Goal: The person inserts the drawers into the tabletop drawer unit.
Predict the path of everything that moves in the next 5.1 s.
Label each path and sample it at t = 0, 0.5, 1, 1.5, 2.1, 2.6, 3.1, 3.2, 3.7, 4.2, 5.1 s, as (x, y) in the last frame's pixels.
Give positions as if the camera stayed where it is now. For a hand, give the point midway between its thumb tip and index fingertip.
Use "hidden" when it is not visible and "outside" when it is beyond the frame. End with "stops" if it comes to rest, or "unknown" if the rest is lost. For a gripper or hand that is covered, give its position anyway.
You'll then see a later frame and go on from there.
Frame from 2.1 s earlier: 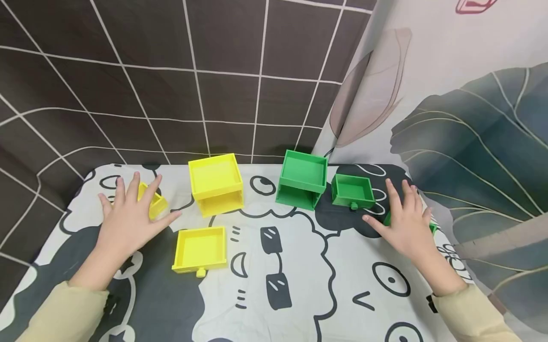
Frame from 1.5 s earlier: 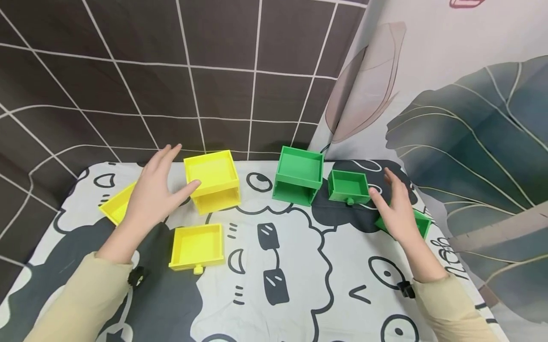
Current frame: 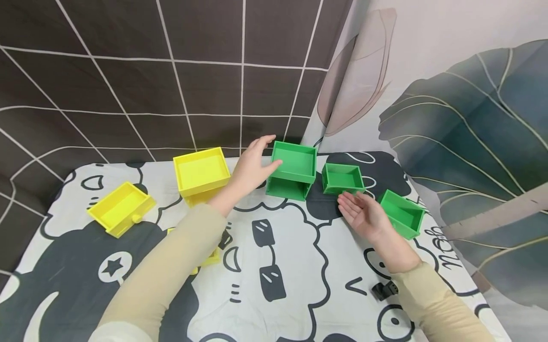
green drawer with knob: (343, 179) (343, 179) (343, 179) (343, 179) (343, 179) (338, 181) (338, 190) (337, 192) (322, 201) (302, 203) (293, 196)
right hand: (355, 193) (349, 196) (352, 196) (350, 193) (349, 191) (345, 193) (347, 205) (346, 208) (332, 219) (313, 221) (304, 213)

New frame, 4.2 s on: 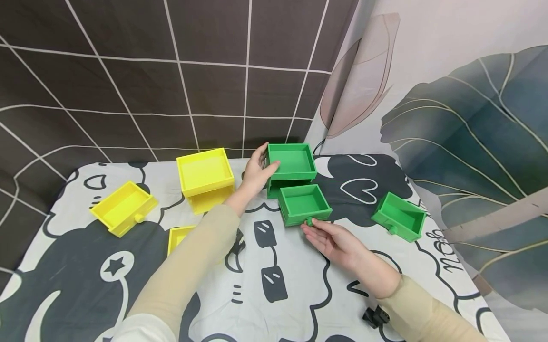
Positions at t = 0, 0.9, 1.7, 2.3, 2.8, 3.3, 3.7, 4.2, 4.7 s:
green drawer with knob: (304, 204) (295, 197) (294, 191) (291, 183) stops
right hand: (315, 222) (306, 215) (301, 205) (295, 188) (296, 186) (307, 197) (329, 209) (350, 220) (367, 229)

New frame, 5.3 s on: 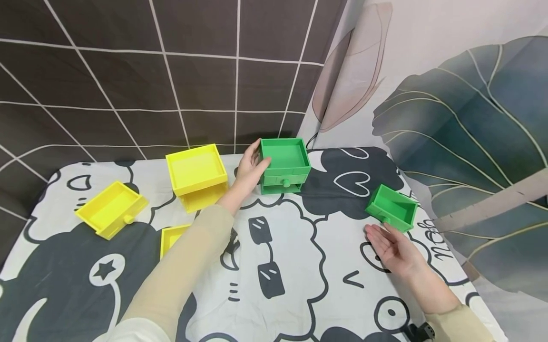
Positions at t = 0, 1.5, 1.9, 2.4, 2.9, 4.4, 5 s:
green drawer with knob: (392, 207) (391, 206) (383, 204) (363, 198) (340, 198) (291, 202) (286, 201)
right hand: (383, 225) (391, 218) (386, 217) (367, 212) (342, 214) (293, 219) (290, 217)

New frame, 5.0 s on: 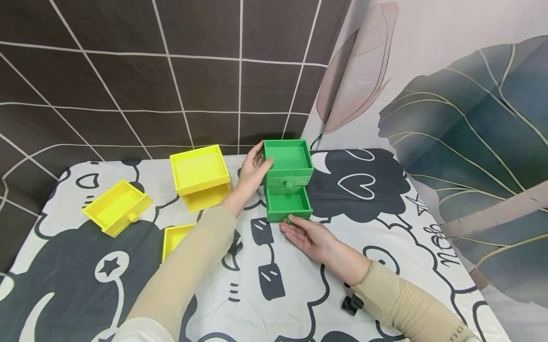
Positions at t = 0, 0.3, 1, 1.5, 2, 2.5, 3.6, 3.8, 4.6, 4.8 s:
green drawer with knob: (288, 202) (287, 203) (290, 201) (289, 197) (286, 192) stops
right hand: (292, 218) (290, 220) (293, 215) (292, 208) (290, 195) (289, 191) (289, 200) (286, 200) (262, 186) (256, 180)

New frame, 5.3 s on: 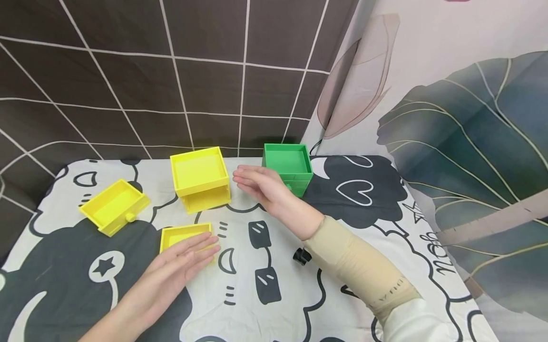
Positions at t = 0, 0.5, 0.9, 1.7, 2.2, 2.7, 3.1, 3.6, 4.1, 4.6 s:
yellow drawer with knob: (186, 244) (186, 244) (186, 244) (186, 244) (186, 245) (186, 246) (191, 239) (201, 223) (205, 207) (203, 205)
left hand: (206, 242) (205, 273) (201, 281) (195, 271) (192, 270) (192, 268) (198, 261) (207, 242) (212, 227) (210, 225)
right hand: (240, 170) (230, 163) (225, 159) (218, 155) (221, 155) (225, 156) stops

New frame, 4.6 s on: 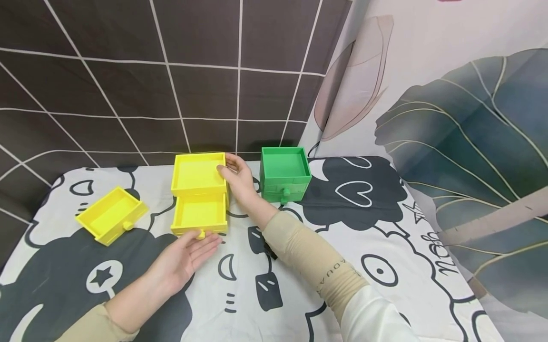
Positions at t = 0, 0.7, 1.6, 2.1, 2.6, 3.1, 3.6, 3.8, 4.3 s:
yellow drawer with knob: (200, 212) (201, 206) (201, 197) stops
left hand: (208, 231) (211, 221) (211, 199) (211, 199) (196, 214) (170, 229) (155, 230) (149, 228) (136, 222)

